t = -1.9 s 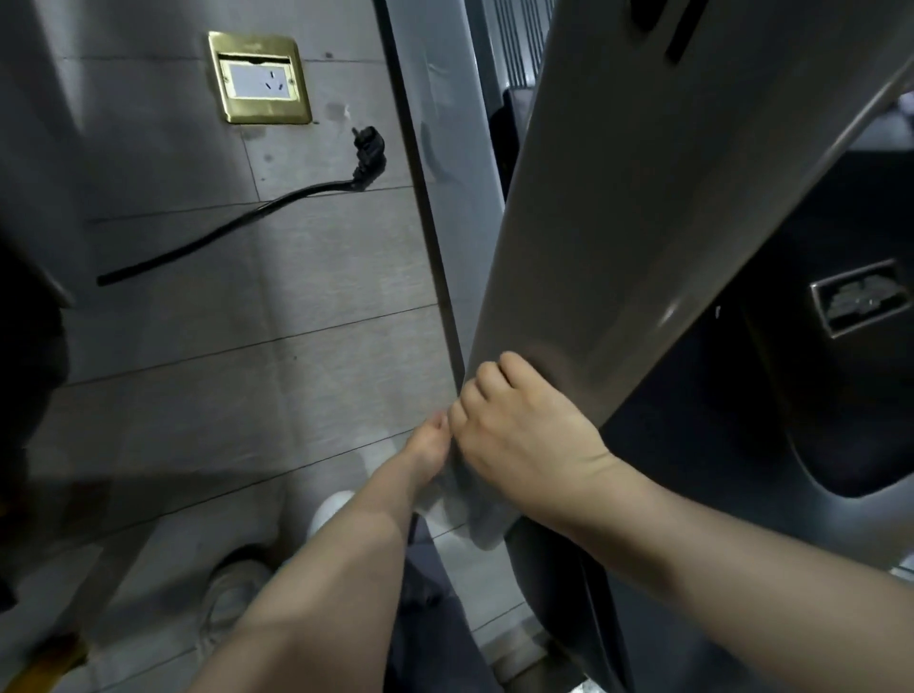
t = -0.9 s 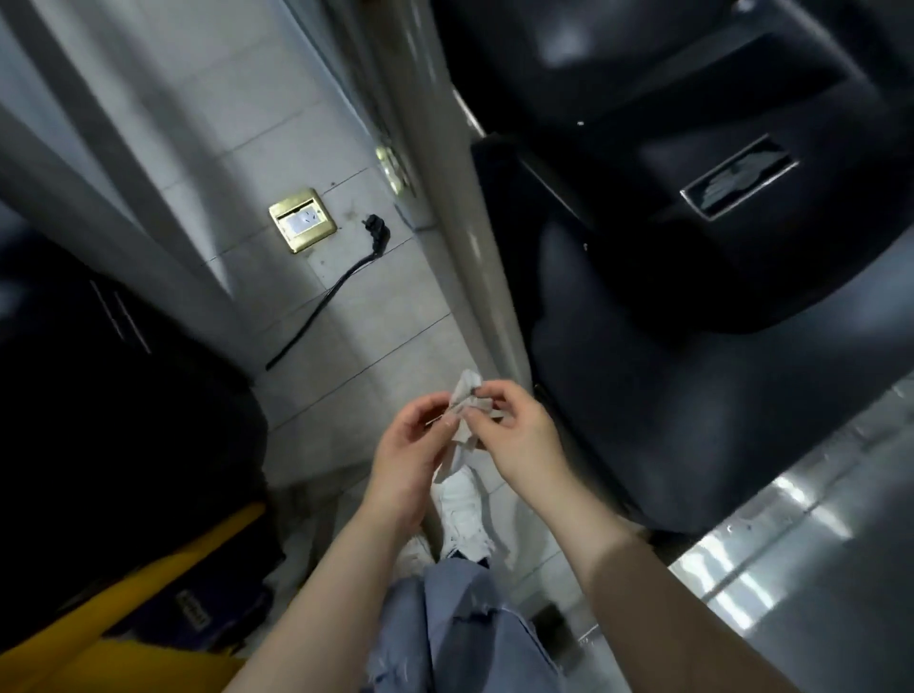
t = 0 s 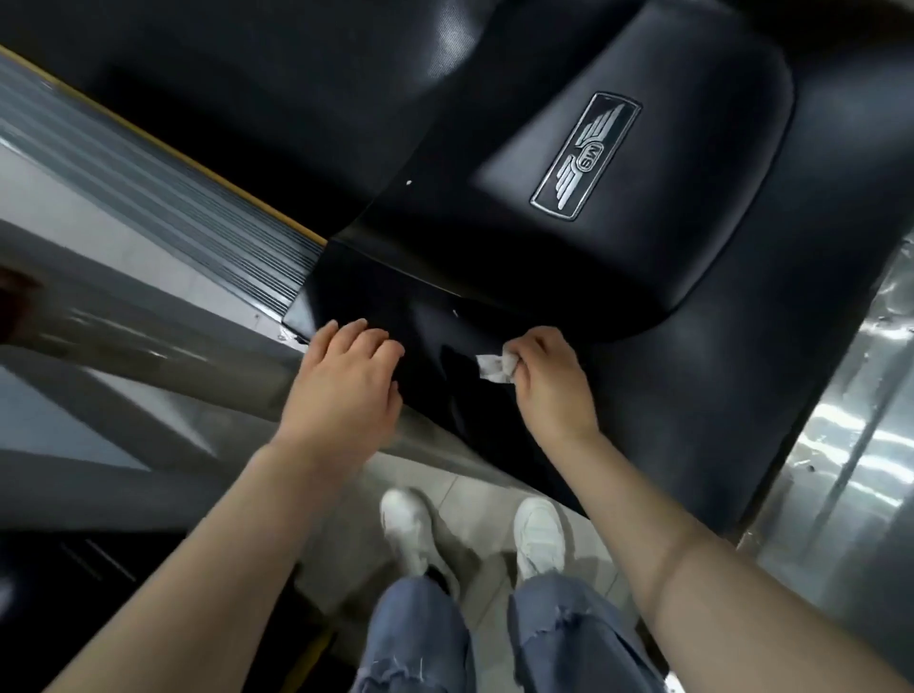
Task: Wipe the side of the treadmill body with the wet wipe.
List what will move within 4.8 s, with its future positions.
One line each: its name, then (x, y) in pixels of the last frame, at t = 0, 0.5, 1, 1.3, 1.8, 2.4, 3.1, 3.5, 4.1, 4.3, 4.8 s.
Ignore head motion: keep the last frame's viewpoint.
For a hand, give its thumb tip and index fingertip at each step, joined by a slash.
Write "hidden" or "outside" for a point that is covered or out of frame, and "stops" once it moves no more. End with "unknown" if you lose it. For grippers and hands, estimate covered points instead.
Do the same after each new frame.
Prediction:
white wet wipe: (497, 367) (440, 287) (344, 278) (348, 248) (336, 318) (441, 319) (552, 332) (569, 360) (649, 438) (701, 516) (731, 441)
left hand: (389, 383)/(395, 348) (296, 255)/(313, 225) (269, 257)/(305, 215) (277, 277)/(303, 221) (276, 273)/(303, 218) (382, 275)/(376, 237) (457, 376)/(486, 312) (494, 394)/(530, 334) (584, 373)/(616, 319) (611, 352)/(640, 309) (603, 286)/(621, 255)
right hand: (526, 369)/(514, 362) (447, 294)/(436, 290) (340, 319)/(324, 286) (332, 291)/(318, 259) (354, 345)/(333, 335) (459, 357)/(442, 325) (524, 380)/(537, 329) (535, 395)/(555, 353) (603, 456)/(642, 429) (660, 490)/(698, 505) (684, 423)/(723, 425)

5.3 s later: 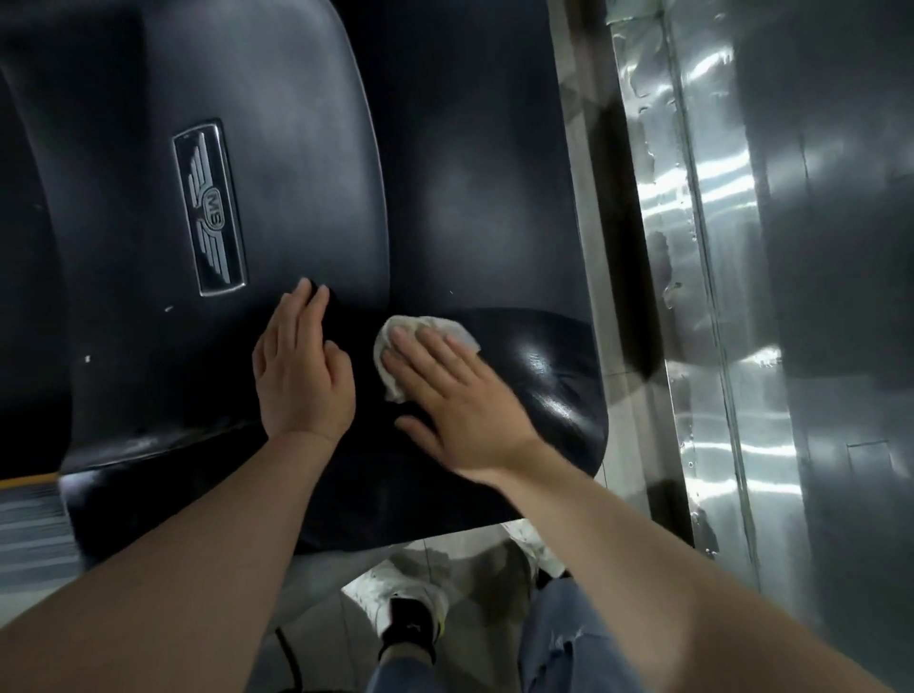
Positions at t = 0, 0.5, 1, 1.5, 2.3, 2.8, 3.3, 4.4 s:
white wet wipe: (417, 347) (506, 243) (543, 171) (516, 125) (383, 184) (374, 118) (250, 198) (184, 206)
left hand: (324, 347)/(315, 290) (327, 348)/(319, 290) (328, 346)/(321, 292) (328, 345)/(319, 293) (326, 346)/(322, 291) (175, 398)/(151, 361) (121, 489)/(81, 498) (130, 488)/(83, 494)
right hand: (402, 408)/(398, 340) (471, 293)/(489, 236) (506, 200)/(530, 163) (476, 150)/(514, 111) (382, 242)/(368, 191) (356, 175)/(369, 125) (219, 259)/(236, 196) (210, 222)/(207, 195)

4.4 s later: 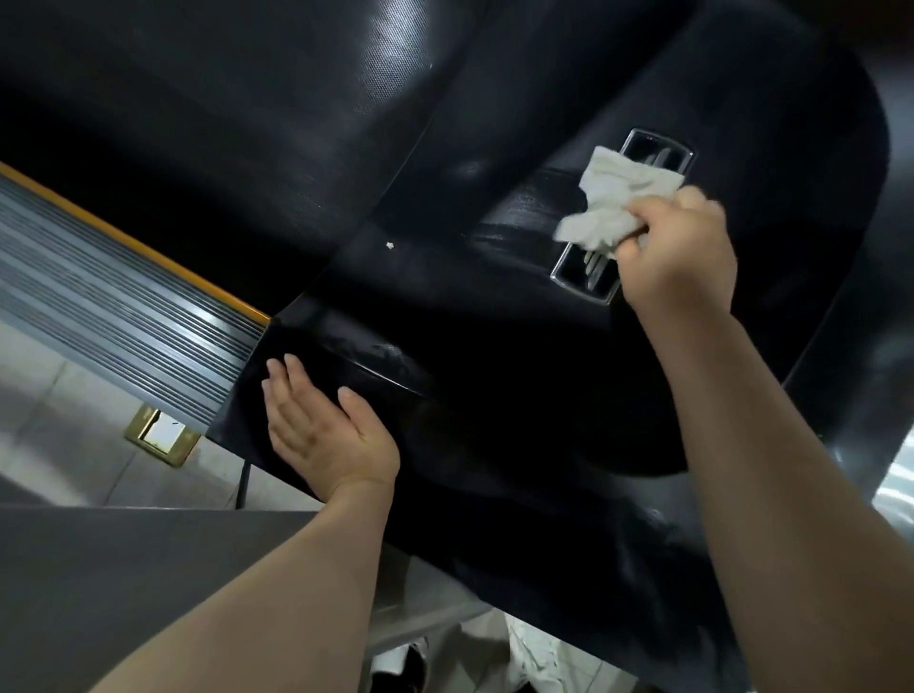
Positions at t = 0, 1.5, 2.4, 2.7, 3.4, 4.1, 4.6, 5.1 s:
white wet wipe: (615, 199) (580, 420) (480, 227) (733, 337) (714, 367) (776, 482) (766, 490) (504, 490)
left hand: (340, 392)/(284, 360) (339, 394)/(284, 361) (338, 393)/(284, 361) (339, 395)/(285, 362) (340, 391)/(285, 361) (331, 351)/(275, 331) (403, 412)/(400, 377) (432, 427)/(451, 429)
right hand: (634, 233)/(639, 204) (620, 469)/(575, 412) (475, 280)/(486, 229) (679, 376)/(737, 338) (671, 420)/(718, 369) (746, 521)/(781, 466) (734, 532)/(767, 475) (507, 534)/(513, 478)

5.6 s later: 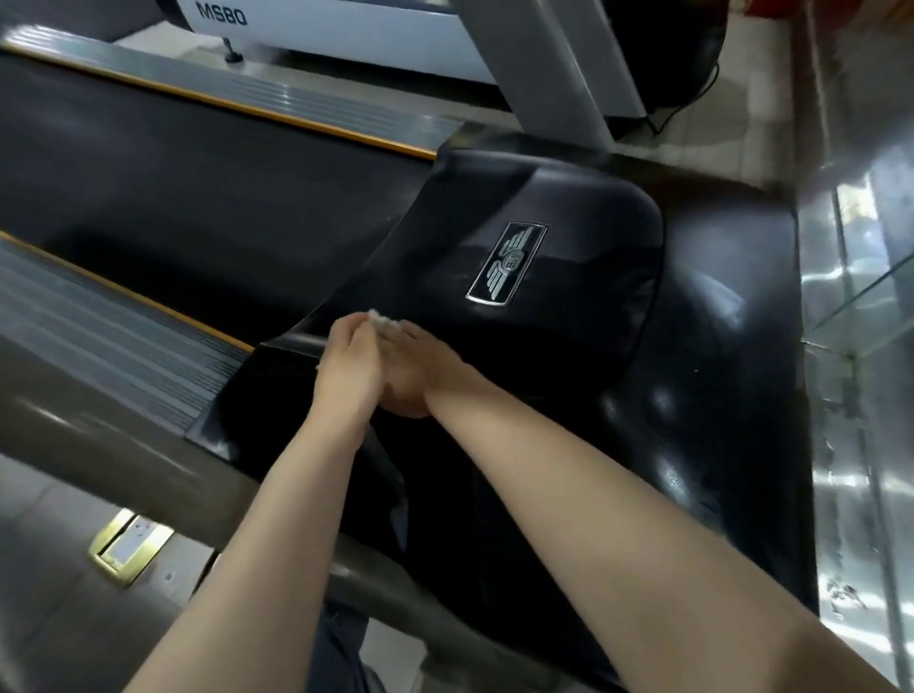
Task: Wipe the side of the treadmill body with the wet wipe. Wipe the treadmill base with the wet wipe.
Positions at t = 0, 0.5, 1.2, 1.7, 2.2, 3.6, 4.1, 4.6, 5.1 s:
white wet wipe: (383, 324) (668, 350) (743, 561) (607, 600) outside (784, 614) (791, 583) (797, 553) (804, 524)
left hand: (366, 320)/(372, 306) (447, 360)/(451, 337) (627, 506)/(636, 453) (619, 493)/(635, 454) (620, 493)/(639, 453) (739, 563)/(752, 519) (743, 564)/(754, 517) (742, 564)/(751, 518) (733, 557)/(749, 518)
right hand: (366, 374)/(360, 334) (650, 389)/(664, 348) (717, 621)/(731, 553) (622, 684)/(591, 610) outside (791, 606)/(724, 590) (723, 658)/(682, 632) (752, 662)/(700, 611) (800, 512)/(740, 508)

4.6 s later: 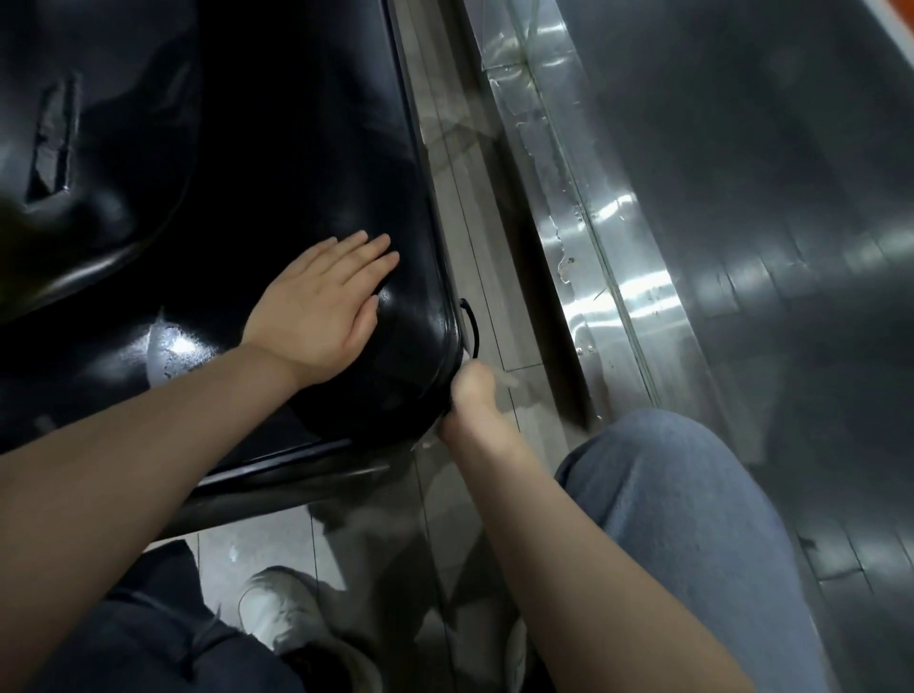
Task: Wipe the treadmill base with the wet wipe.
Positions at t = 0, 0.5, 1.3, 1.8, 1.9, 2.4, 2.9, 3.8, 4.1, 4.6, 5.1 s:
white wet wipe: (471, 258) (464, 231) (456, 190) (467, 233) (466, 235) (446, 212) (435, 66) hidden hidden hidden outside
left hand: (373, 294)/(384, 253) (372, 293)/(387, 254) (370, 295)/(389, 258) (370, 294)/(388, 255) (369, 293)/(388, 255) (370, 287)/(392, 259) (357, 69)/(402, 135) unknown
right hand: (474, 358)/(437, 350) (444, 223)/(430, 250) (432, 199)/(434, 223) (444, 228)/(434, 271) (443, 239)/(433, 278) (453, 194)/(430, 196) outside/(416, 14) unknown

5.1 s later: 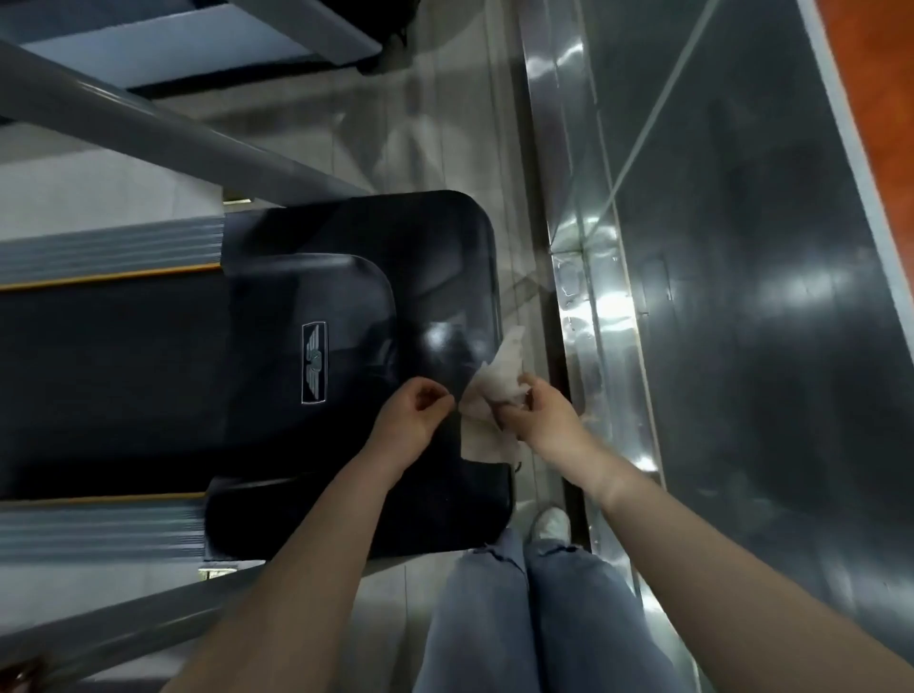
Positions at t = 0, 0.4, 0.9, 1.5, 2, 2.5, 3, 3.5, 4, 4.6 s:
white wet wipe: (493, 400) (440, 321) (370, 322) (327, 337) (305, 329) (240, 301) (246, 283) (365, 277) (382, 265) (471, 293)
left hand: (452, 399)/(449, 397) (375, 387)/(368, 371) (330, 395)/(293, 389) (328, 382)/(291, 395) (329, 385)/(294, 396) (337, 385)/(290, 392) (342, 382)/(288, 391) (341, 384)/(283, 386) (349, 357)/(313, 338) (408, 266)/(401, 245)
right hand: (491, 406)/(497, 394) (433, 319)/(445, 321) (368, 365)/(371, 331) (338, 365)/(333, 342) (312, 343)/(302, 330) (246, 320)/(236, 300) (254, 298)/(244, 279) (369, 298)/(364, 274) (378, 282)/(384, 256) (465, 301)/(482, 284)

